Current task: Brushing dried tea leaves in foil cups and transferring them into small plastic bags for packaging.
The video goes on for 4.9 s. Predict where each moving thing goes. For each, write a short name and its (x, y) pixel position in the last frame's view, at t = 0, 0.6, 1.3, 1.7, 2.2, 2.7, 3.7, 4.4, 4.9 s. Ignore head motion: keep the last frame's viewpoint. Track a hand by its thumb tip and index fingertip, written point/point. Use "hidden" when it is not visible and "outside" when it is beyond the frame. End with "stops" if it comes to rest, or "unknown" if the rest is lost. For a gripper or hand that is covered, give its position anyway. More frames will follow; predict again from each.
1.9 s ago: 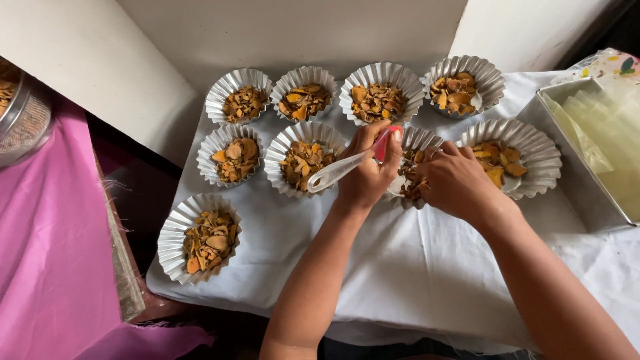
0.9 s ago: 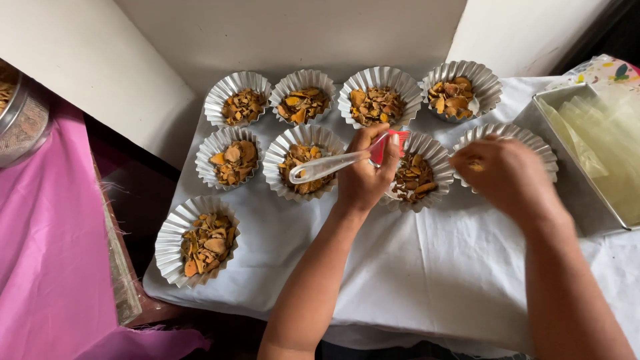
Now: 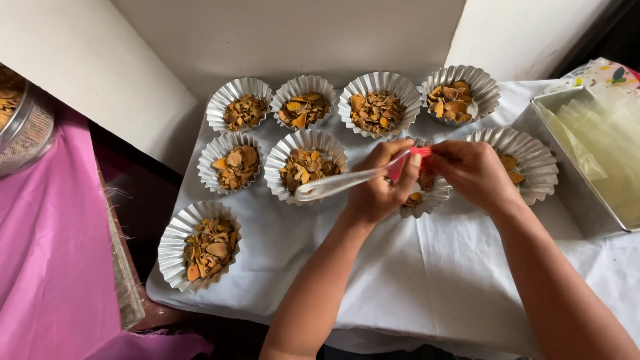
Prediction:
red silicone brush with clear handle: (364, 176) (348, 168) (349, 169) (349, 168) (332, 151) (335, 145) (335, 144) (337, 149) (334, 151)
left hand: (416, 156)/(410, 144) (392, 148)/(383, 133) (393, 144)/(386, 132) (393, 144)/(387, 132) (386, 138)/(381, 130) (385, 139)/(380, 133) (385, 137)/(380, 132) (395, 141)/(389, 133) (388, 139)/(382, 129)
right hand: (424, 161)/(421, 156) (451, 150)/(450, 146) (407, 183)/(416, 183) (408, 184)/(414, 181) (414, 173)/(412, 166) (453, 151)/(448, 143) (401, 181)/(408, 169) (425, 166)/(423, 155) (481, 153)/(477, 143)

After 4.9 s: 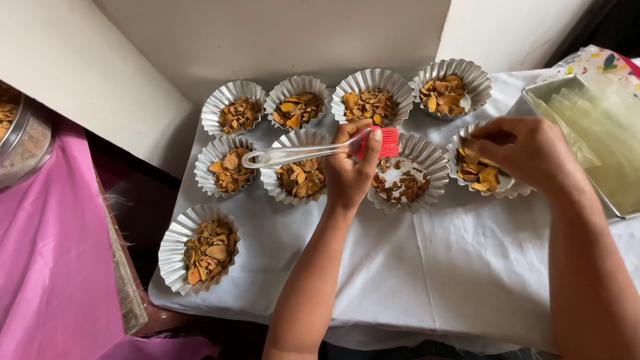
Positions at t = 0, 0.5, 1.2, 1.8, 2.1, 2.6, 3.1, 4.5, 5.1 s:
red silicone brush with clear handle: (325, 150) (327, 150) (319, 151) (322, 149) (329, 151) (342, 142) (325, 141) stops
left hand: (377, 136)/(372, 126) (378, 133)/(369, 125) (368, 128)/(360, 119) (372, 128)/(364, 120) (385, 137)/(378, 128) (384, 139)/(381, 135) (376, 135)/(370, 130) (371, 132)/(366, 125) (372, 132)/(367, 126)
right hand: (473, 146)/(469, 136) (411, 194)/(410, 187) (387, 184)/(389, 173) (401, 176)/(399, 171) (405, 160)/(405, 149) (408, 150)/(409, 141) (458, 145)/(453, 129) (395, 183)/(387, 185) (395, 184)/(400, 173)

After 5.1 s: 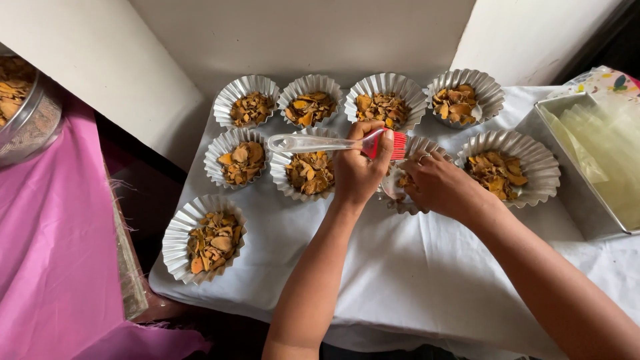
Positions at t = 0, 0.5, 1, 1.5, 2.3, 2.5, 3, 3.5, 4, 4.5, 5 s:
left hand: (388, 136)/(383, 129) (389, 136)/(384, 131) (400, 143)/(396, 137) (394, 140)/(388, 132) (389, 138)/(384, 131) (389, 138)/(384, 131) (388, 136)/(384, 130) (388, 138)/(382, 131) (387, 137)/(382, 131) stops
right hand: (403, 190)/(408, 179) (407, 186)/(408, 179) (424, 155)/(419, 148) (495, 158)/(488, 147) (448, 183)/(432, 192) (450, 181)/(446, 197) (450, 183)/(429, 179) (448, 194)/(441, 194) (404, 195)/(404, 180) (408, 184)/(414, 189) (408, 191)/(401, 197)

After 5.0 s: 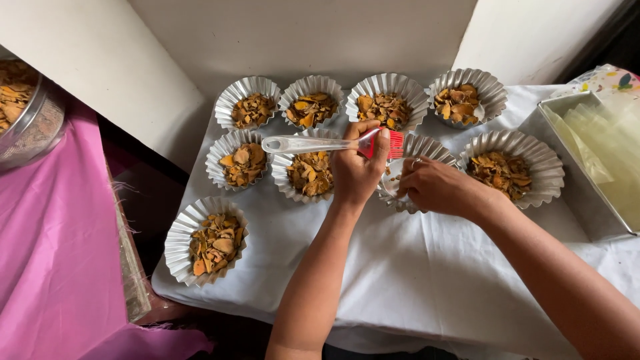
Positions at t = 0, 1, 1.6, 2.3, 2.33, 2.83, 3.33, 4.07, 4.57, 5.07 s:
red silicone brush with clear handle: (335, 144) (334, 145) (335, 143) (335, 144) (335, 144) (343, 142) (345, 142) (334, 142) (333, 144) (288, 165)
fluted metal cup: (415, 174) (415, 174) (415, 174) (415, 174) (415, 174) (415, 174) (415, 174) (417, 178) (508, 216) outside
left hand: (385, 133)/(379, 127) (385, 132)/(378, 126) (385, 133)/(379, 127) (383, 130)/(376, 124) (383, 130)/(376, 124) (397, 137)/(392, 131) (395, 138)/(391, 132) (383, 130)/(378, 122) (384, 128)/(377, 121) (328, 123)/(326, 116)
right hand: (409, 190)/(403, 196) (420, 179)/(420, 177) (422, 197)/(412, 181) (398, 190)/(397, 188) (398, 189)/(397, 190) (418, 154)/(415, 150) (476, 152)/(472, 144) (416, 218)/(412, 213) unknown

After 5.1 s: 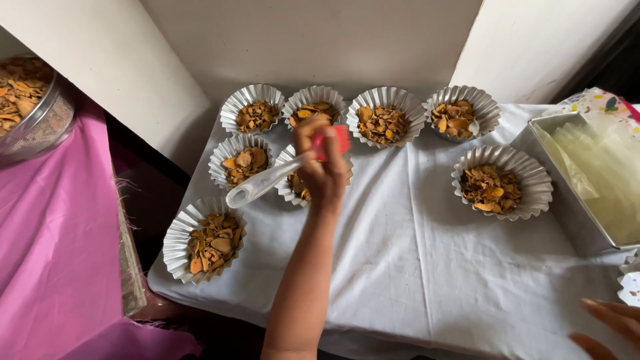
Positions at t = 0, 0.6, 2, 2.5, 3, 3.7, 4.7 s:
red silicone brush with clear handle: (290, 167) (242, 122) (242, 149) stops
fluted metal cup: (502, 183) (495, 180) (435, 186) stops
small clear plastic bag: hidden hidden hidden hidden (607, 133) (456, 173) (477, 169)
left hand: (329, 130)/(327, 124) (246, 148)/(220, 136) (416, 218)/(403, 210) (416, 223)/(401, 211) (447, 200)/(431, 159) (452, 190)/(440, 164) (411, 200)/(414, 181)
right hand: (580, 349)/(594, 300) (478, 234)/(488, 197) unknown

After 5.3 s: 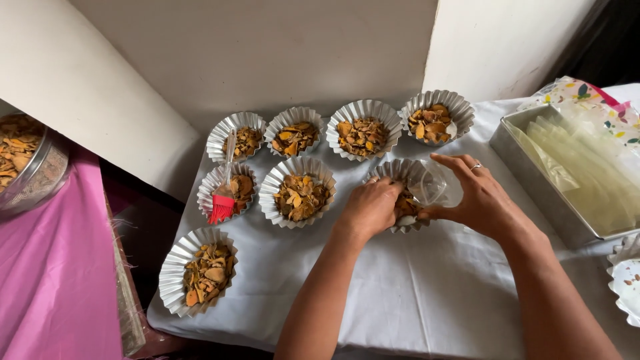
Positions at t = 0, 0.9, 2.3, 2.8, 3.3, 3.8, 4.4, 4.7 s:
small clear plastic bag: (433, 185) (434, 184) (428, 182) (432, 178) (453, 170) (435, 192) (442, 183) (437, 178)
left hand: (386, 204)/(394, 198) (418, 185)/(411, 168) (403, 174)/(411, 159) (414, 184)/(418, 183) (397, 185)/(399, 170) (401, 200)/(395, 192) (406, 182)/(399, 179) (410, 168)/(407, 160)
right hand: (424, 216)/(434, 156) (422, 215)/(434, 150) (416, 213)/(432, 156) (421, 211)/(440, 148) (442, 194)/(460, 140) (441, 220)/(432, 168) (429, 224)/(444, 152) (420, 215)/(443, 150)

